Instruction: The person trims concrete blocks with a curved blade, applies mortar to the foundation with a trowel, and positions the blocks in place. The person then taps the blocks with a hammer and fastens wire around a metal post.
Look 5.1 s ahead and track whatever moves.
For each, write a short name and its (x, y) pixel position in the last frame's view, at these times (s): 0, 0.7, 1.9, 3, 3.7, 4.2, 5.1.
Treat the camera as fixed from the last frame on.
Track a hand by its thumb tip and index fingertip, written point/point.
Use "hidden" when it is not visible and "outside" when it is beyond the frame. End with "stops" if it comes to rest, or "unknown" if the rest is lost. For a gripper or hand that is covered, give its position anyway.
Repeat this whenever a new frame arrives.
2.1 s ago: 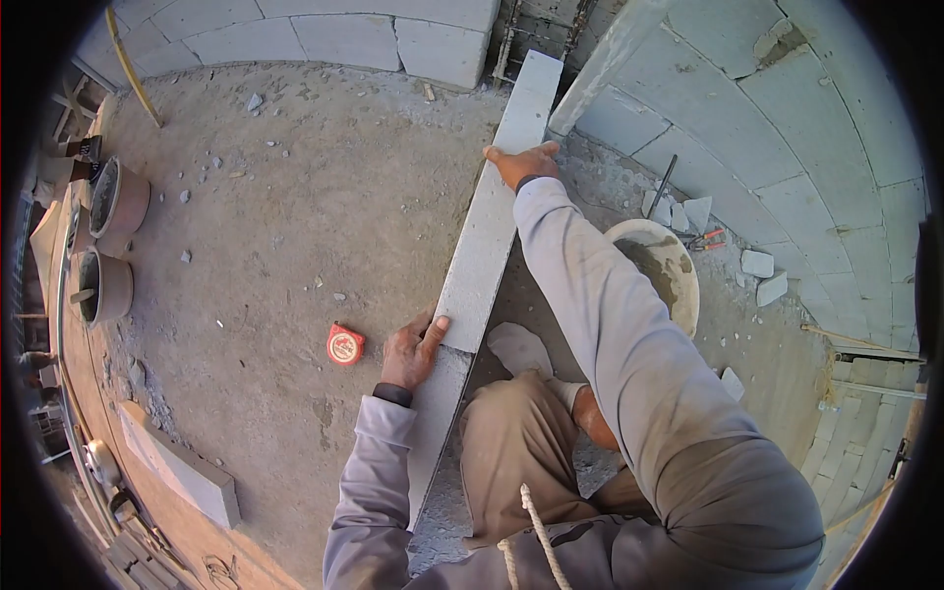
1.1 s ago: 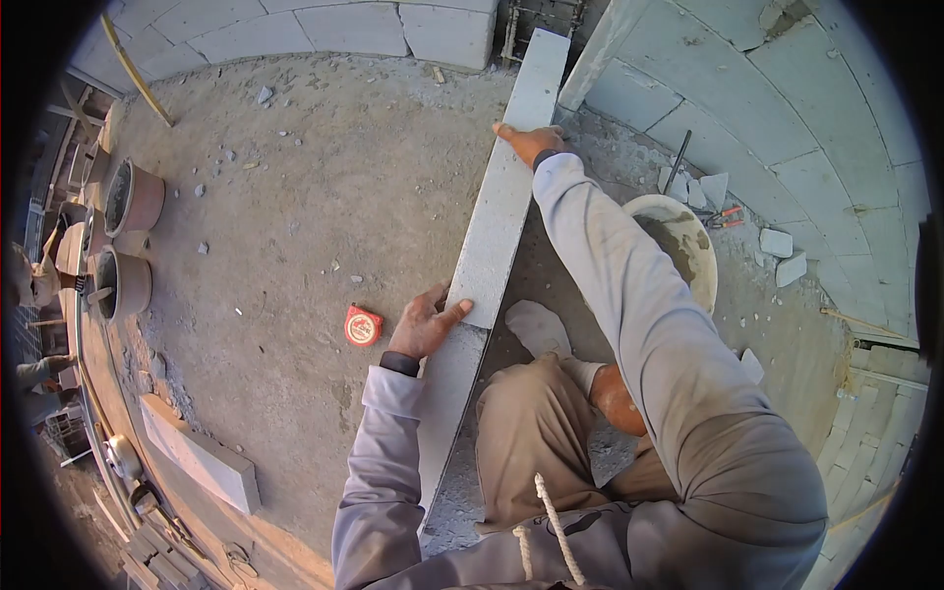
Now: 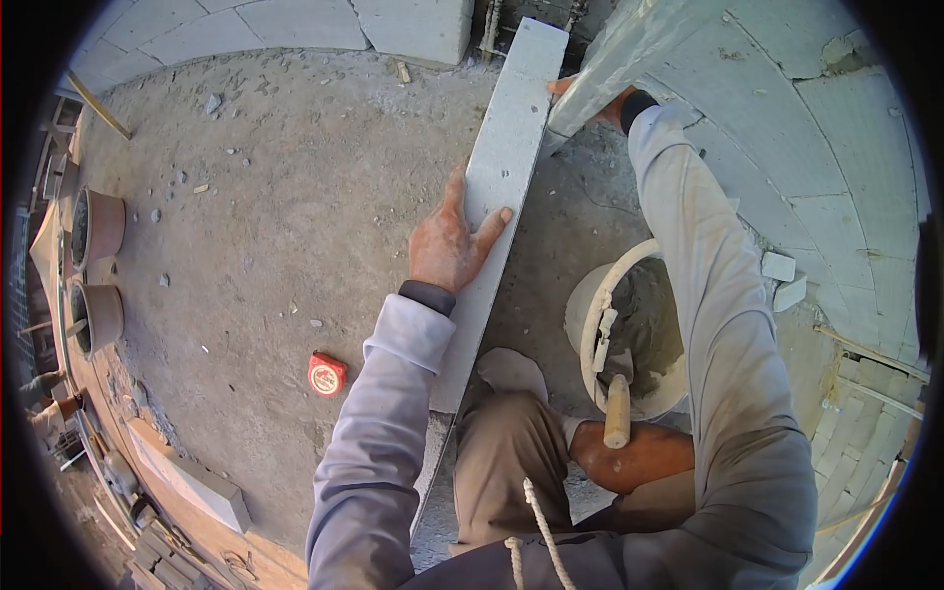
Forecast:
long white concrete block: (494, 199) (496, 199) (494, 202) (486, 239) (435, 232) (492, 250) (496, 206)
hammer with wooden handle: hidden hidden hidden hidden (549, 560) (570, 536) (690, 322)
left hand: (507, 214)/(457, 172) (507, 218)/(454, 175) (510, 218)/(454, 172) (515, 221)/(451, 158) (483, 179)/(433, 123) (500, 254)/(464, 173) (503, 264)/(471, 186)
right hand: (548, 90)/(553, 89) (542, 44)/(559, 25) (617, 91)/(619, 77) (659, 468)/(660, 465) (540, 550)/(542, 547) (533, 552)/(536, 551) (679, 386)/(694, 361)

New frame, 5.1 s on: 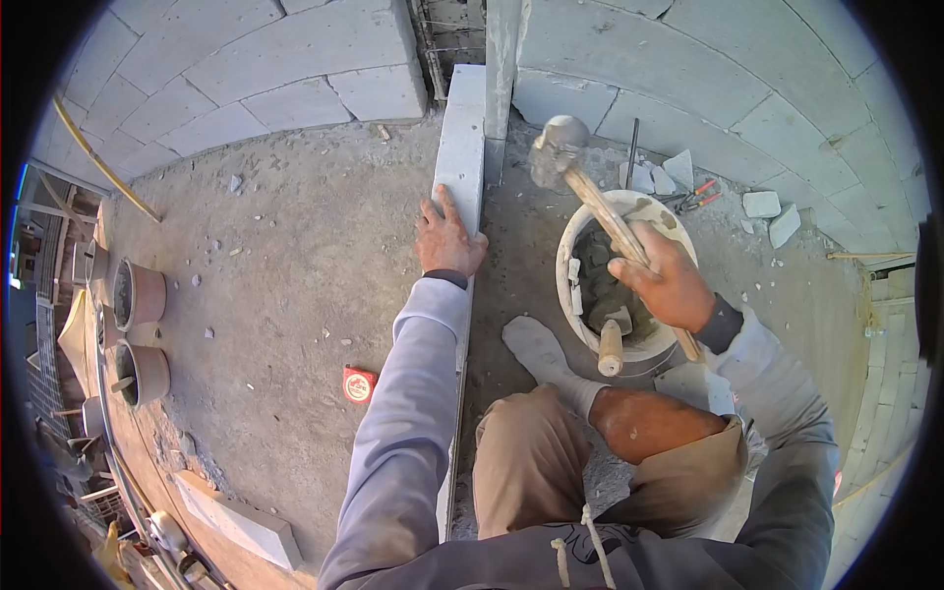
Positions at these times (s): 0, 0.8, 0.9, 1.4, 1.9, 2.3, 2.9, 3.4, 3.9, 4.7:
long white concrete block: (459, 199) (476, 189) (476, 187) (477, 168) (450, 231) (447, 230) (446, 232) (445, 234) (448, 223) (448, 232)
hammer with wooden handle: (602, 211) (452, 114) (454, 113) (448, 107) (480, 174) (461, 218) (468, 252) (468, 272) (484, 307) (529, 401)
left hand: (477, 243)/(437, 189) (468, 223)/(435, 200) (468, 230)/(437, 201) (479, 232)/(440, 195) (449, 268)/(418, 254) (437, 326)/(416, 324) (438, 328)/(417, 317) (436, 327)/(421, 315) stops
right hand: (616, 264)/(627, 245) (437, 125)/(460, 135) (439, 123)/(462, 134) (435, 118)/(458, 126) (461, 179)/(482, 192) (449, 237)/(474, 250) (458, 258)/(475, 267) (463, 281)/(470, 301) (477, 318)/(487, 332) (523, 391)/(523, 408)

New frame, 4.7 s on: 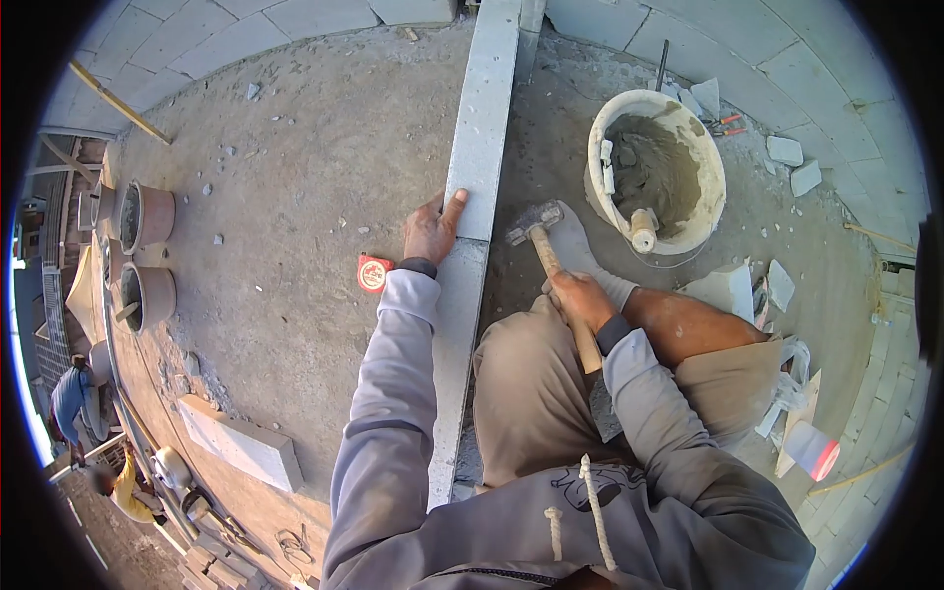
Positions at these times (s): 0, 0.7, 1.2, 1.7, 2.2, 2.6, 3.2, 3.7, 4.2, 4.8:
hammer with wooden handle: (558, 280) (541, 282) (559, 268) (517, 75) (505, 43) (501, 29) (666, 103) (764, 251) (741, 237) hidden
left hand: (462, 192)/(452, 193) (464, 191)/(454, 194) (464, 192)/(453, 194) (463, 193)/(453, 194) (462, 195)/(449, 190) (463, 195)/(450, 188) (462, 192)/(447, 195) (463, 191)/(438, 194) (449, 203)/(435, 223) (454, 199)/(430, 195)
right hand: (552, 268)/(550, 289) (536, 271)/(527, 291) (549, 275)/(559, 286) (507, 101)/(532, 94) (491, 53)/(500, 61) (489, 39)/(509, 39) (675, 137)/(690, 128) (763, 265)/(767, 261) (738, 242)/(743, 228) (639, 204)/(644, 205)

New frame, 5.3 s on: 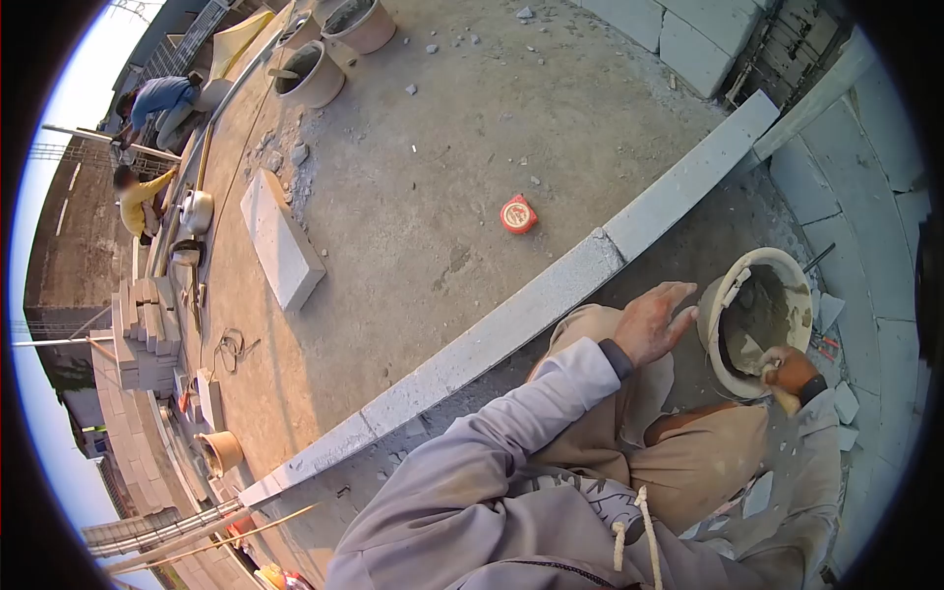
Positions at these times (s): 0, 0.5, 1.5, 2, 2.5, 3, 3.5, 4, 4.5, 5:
trowel with wooden handle: (770, 376) (767, 341) (748, 343) stops
thin wire loop with guide string: hidden hidden hidden (757, 141) (764, 135) (772, 136) (776, 138) (787, 128) (806, 108) (811, 97)
left hand: (695, 314)/(692, 286) (684, 322)/(677, 299) (639, 276)/(633, 265) (569, 234)/(558, 232) (754, 123)/(731, 104) (780, 124)/(771, 125) (783, 120)/(775, 125) (793, 126)/(782, 120) (782, 117)/(763, 108) (696, 159)/(684, 167)
right hand: (765, 382)/(763, 367) (763, 352)/(771, 345) (770, 155)/(764, 163) (776, 142)/(772, 142) (769, 107)/(763, 106) (771, 109)/(762, 101) (781, 145)/(771, 152) (796, 135)/(789, 132) (824, 102)/(818, 98) (826, 117)/(821, 108)

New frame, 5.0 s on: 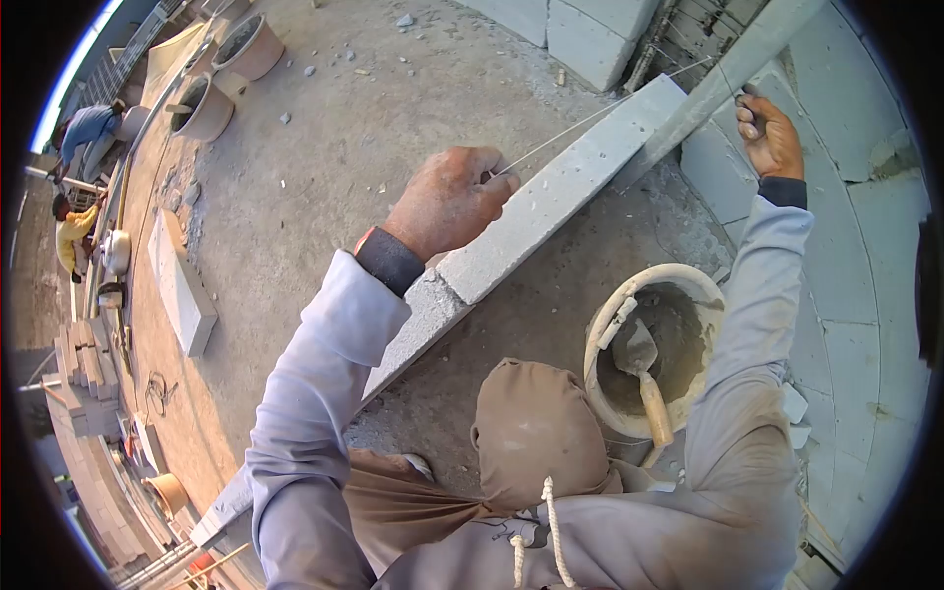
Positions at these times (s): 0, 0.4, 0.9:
left hand: (517, 180)/(507, 191) (510, 213)/(498, 203) (568, 120)/(544, 136)
right hand: (747, 96)/(741, 85) (741, 91)/(739, 88) (726, 88)/(737, 87)

